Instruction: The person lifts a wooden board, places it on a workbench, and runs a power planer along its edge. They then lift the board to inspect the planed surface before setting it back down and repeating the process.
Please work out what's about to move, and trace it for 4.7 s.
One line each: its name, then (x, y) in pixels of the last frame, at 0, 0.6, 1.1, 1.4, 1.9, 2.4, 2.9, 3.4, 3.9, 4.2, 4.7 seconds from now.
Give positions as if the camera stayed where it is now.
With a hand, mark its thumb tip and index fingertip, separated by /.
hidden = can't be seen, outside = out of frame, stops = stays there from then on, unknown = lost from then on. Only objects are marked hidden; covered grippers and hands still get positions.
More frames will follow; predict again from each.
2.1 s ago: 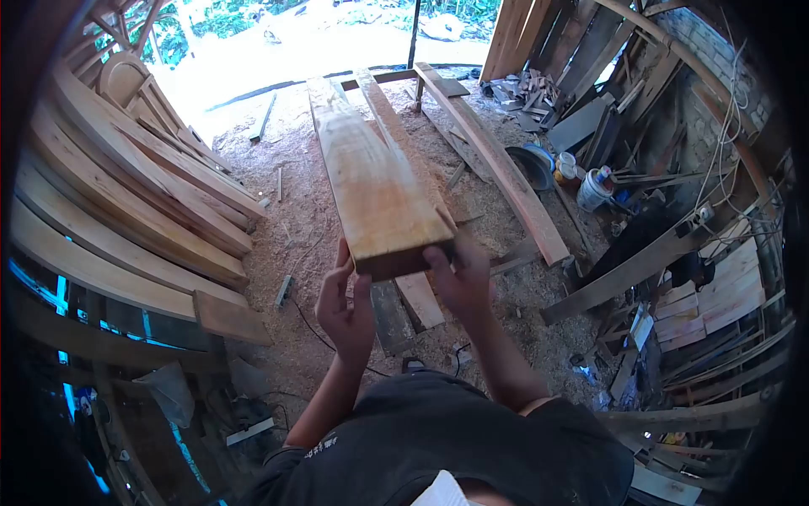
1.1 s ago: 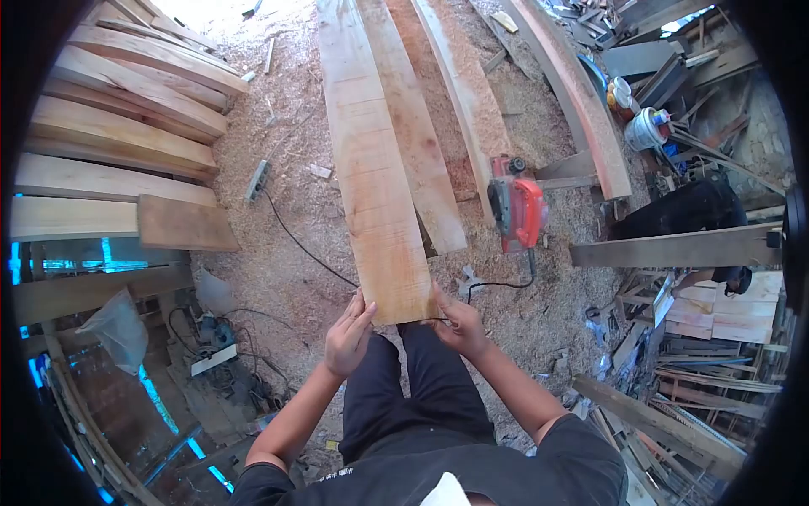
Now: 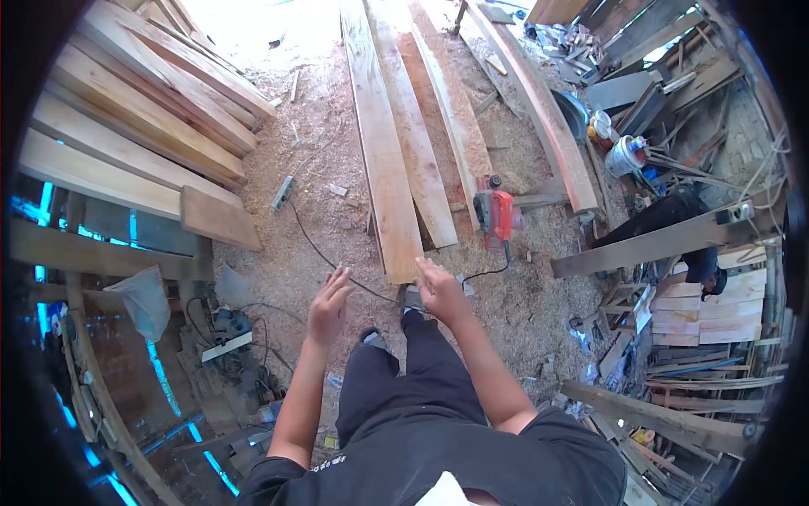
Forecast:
long pale wooden board: (377, 133) (377, 133) (377, 133) (377, 133) (377, 133) (377, 133) (361, 70) (358, 75) (357, 74) (355, 69) (357, 66)
left hand: (344, 295)/(351, 288) (272, 307)/(280, 300) (285, 144)/(283, 142) (282, 62)/(284, 57) (315, 16)/(319, 10) (352, 40)/(372, 35) (351, 45)/(380, 40) (353, 45)/(381, 49) (359, 46)/(379, 53) (358, 42)/(375, 51) (360, 39)/(375, 46)
right hand: (416, 283)/(419, 260) (422, 253)/(424, 228) (394, 135)/(399, 121) (372, 46)/(376, 38) (364, 14)/(375, 9) (358, 53)/(381, 52) (358, 53)/(382, 54) (358, 58)/(380, 62) (361, 60)/(379, 66) (362, 55)/(377, 62) (364, 54)/(377, 57)

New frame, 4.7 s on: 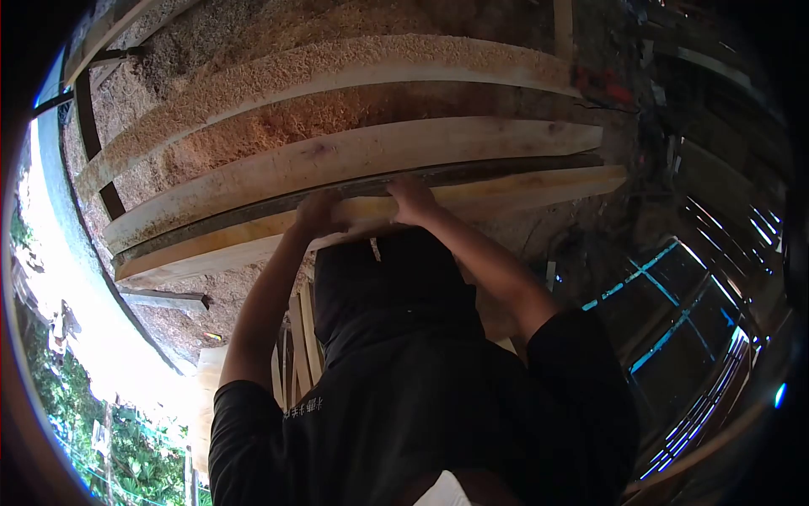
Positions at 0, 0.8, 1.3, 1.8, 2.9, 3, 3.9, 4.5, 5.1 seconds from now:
long pale wooden board: (367, 213) (373, 215) (368, 209) (333, 211) (239, 251) (239, 251) (213, 246) (197, 254) (398, 108)
left hand: (345, 233)/(341, 198) (345, 235)/(346, 219) (342, 244)/(346, 222) (307, 281)/(309, 264) (189, 378)/(180, 375) (172, 367)/(164, 364) (121, 296)/(115, 285) (113, 298)/(107, 286) (113, 327)/(106, 319)
right hand: (393, 219)/(392, 194) (403, 225)/(398, 209) (399, 231)/(394, 214) (365, 267)/(355, 250) (179, 344)/(164, 344) (165, 333)/(152, 334) (149, 287)/(129, 283) (141, 287)/(120, 284) (120, 305)/(107, 298)

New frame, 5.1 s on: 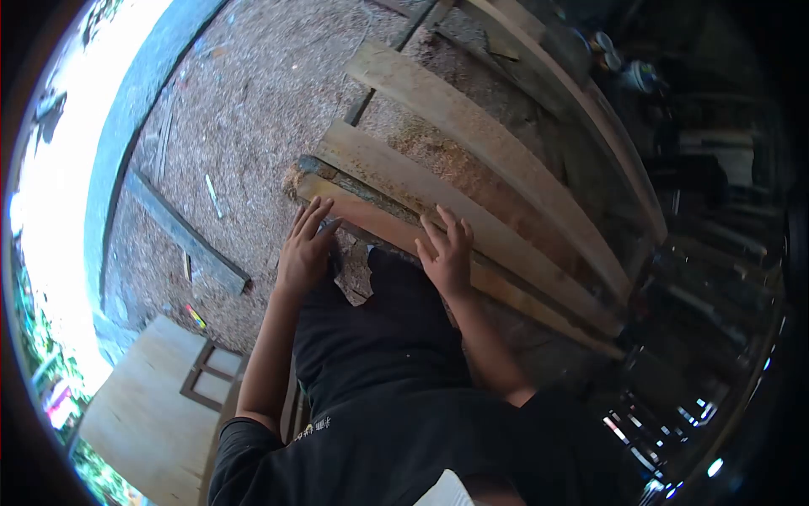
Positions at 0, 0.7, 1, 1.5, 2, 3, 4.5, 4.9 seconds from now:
long pale wooden board: (474, 275) (474, 275) (474, 275) (474, 275) (474, 275) (557, 328) (570, 323) (570, 323)
left hand: (330, 243)/(342, 223) (410, 344)/(428, 345) (479, 389)/(491, 392) (565, 409)/(570, 410) (595, 386)/(598, 386) (593, 338)/(597, 333) (623, 358)/(625, 356) (628, 376)/(630, 374)
right hand: (419, 244)/(424, 218) (488, 429)/(504, 432) (500, 449)/(512, 451) (542, 452)/(548, 452) (581, 417)/(586, 415) (607, 341)/(609, 341) (629, 383)/(633, 381) (629, 402)/(633, 399)

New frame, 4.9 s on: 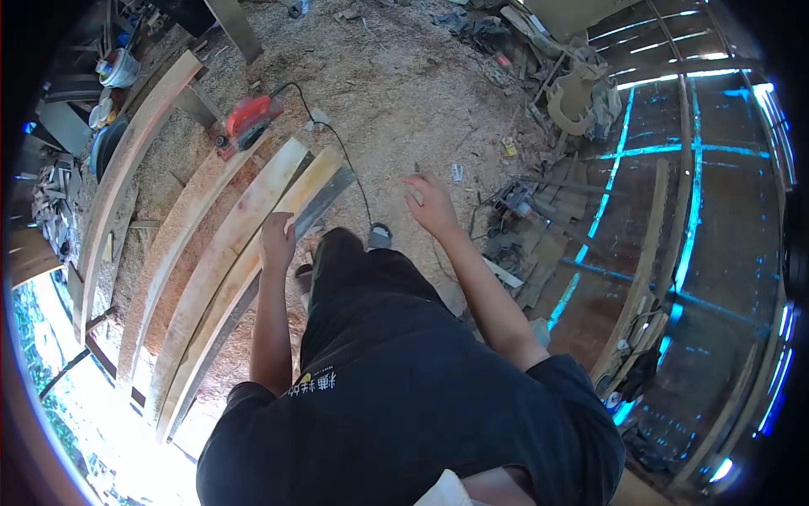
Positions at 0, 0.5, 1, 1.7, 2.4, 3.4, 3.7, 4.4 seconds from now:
long pale wooden board: (243, 276) (243, 276) (243, 276) (254, 274) (242, 287) (140, 383) (136, 367) (131, 373)
left hand: (291, 227)/(291, 216) (295, 196)/(295, 186) (332, 198)/(319, 196) (342, 153)/(325, 174) (344, 160)/(327, 176) (63, 202)/(80, 300) (78, 199)/(71, 290) (86, 177)/(51, 274)
right hand: (406, 197)/(403, 182) (382, 119)/(373, 108) (339, 128)/(320, 129) (332, 143)/(312, 160) (329, 145)/(311, 158) (76, 157)/(40, 202) (74, 165)/(42, 192) unknown

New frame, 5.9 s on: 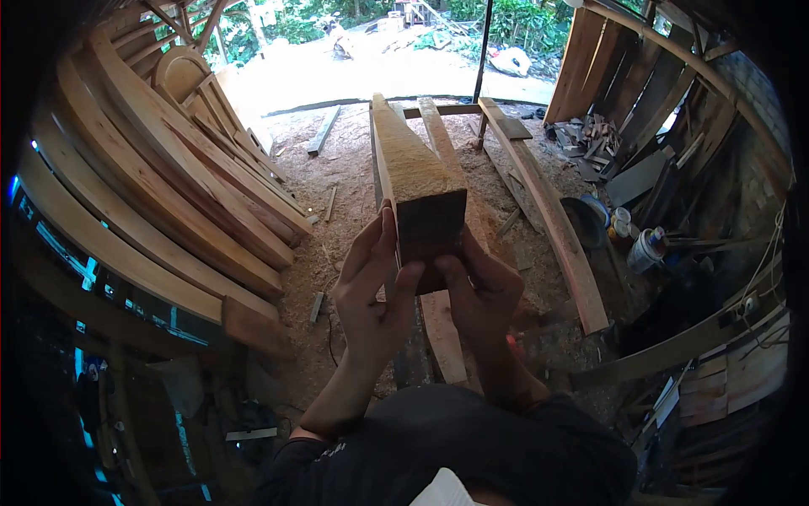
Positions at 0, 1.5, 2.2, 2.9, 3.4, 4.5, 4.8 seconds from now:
long pale wooden board: (404, 158) (403, 156) (396, 179) (405, 152) (402, 157) (391, 180) (396, 173)
left hand: (414, 263)/(392, 219) (418, 257)/(397, 201) (404, 299)/(383, 248) (408, 249)/(384, 197) (399, 249)/(374, 197) (398, 289)/(378, 237) (393, 280)/(372, 226)
right hand: (435, 263)/(457, 215) (440, 254)/(460, 208) (428, 294)/(445, 250) (434, 240)/(453, 196) (429, 244)/(448, 200) (423, 283)/(441, 242) (418, 270)/(439, 227)

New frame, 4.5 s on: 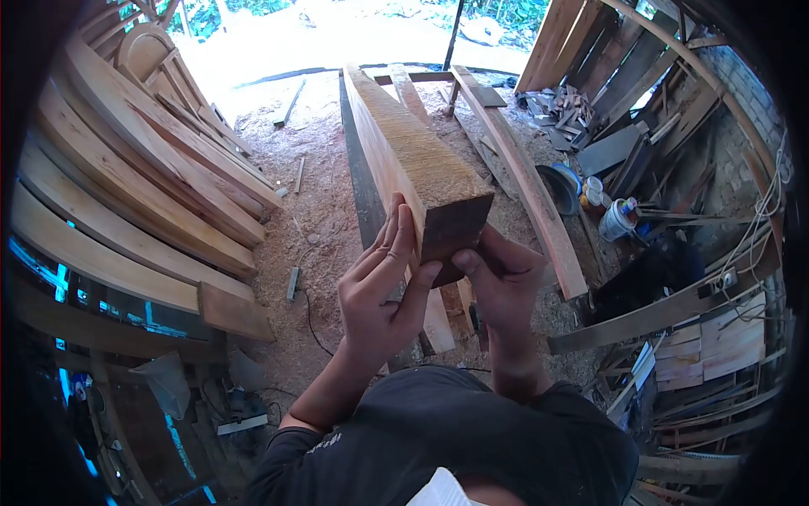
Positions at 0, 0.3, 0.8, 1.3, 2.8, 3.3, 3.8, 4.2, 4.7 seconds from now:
long pale wooden board: (392, 145) (396, 137) (396, 120) (396, 128) (387, 224) (388, 278) (387, 303) (382, 291) (382, 291)
small thin pencil: hidden hidden hidden hidden (439, 354) (431, 370) (423, 372) hidden hidden
left hand: (430, 265)/(408, 209) (425, 255)/(401, 196) (431, 231)/(404, 171) (432, 244)/(403, 184) (402, 354)/(395, 329) (402, 376)/(401, 362) (398, 381)/(397, 366) (396, 386)/(400, 370) (411, 409)/(415, 399)
right hand: (451, 257)/(469, 213) (450, 244)/(471, 197) (461, 221)/(480, 173) (456, 234)/(473, 183) (429, 352)/(431, 322) (426, 372)/(422, 356) (419, 373)/(416, 360) (471, 342)/(478, 331) (486, 315)/(488, 317)

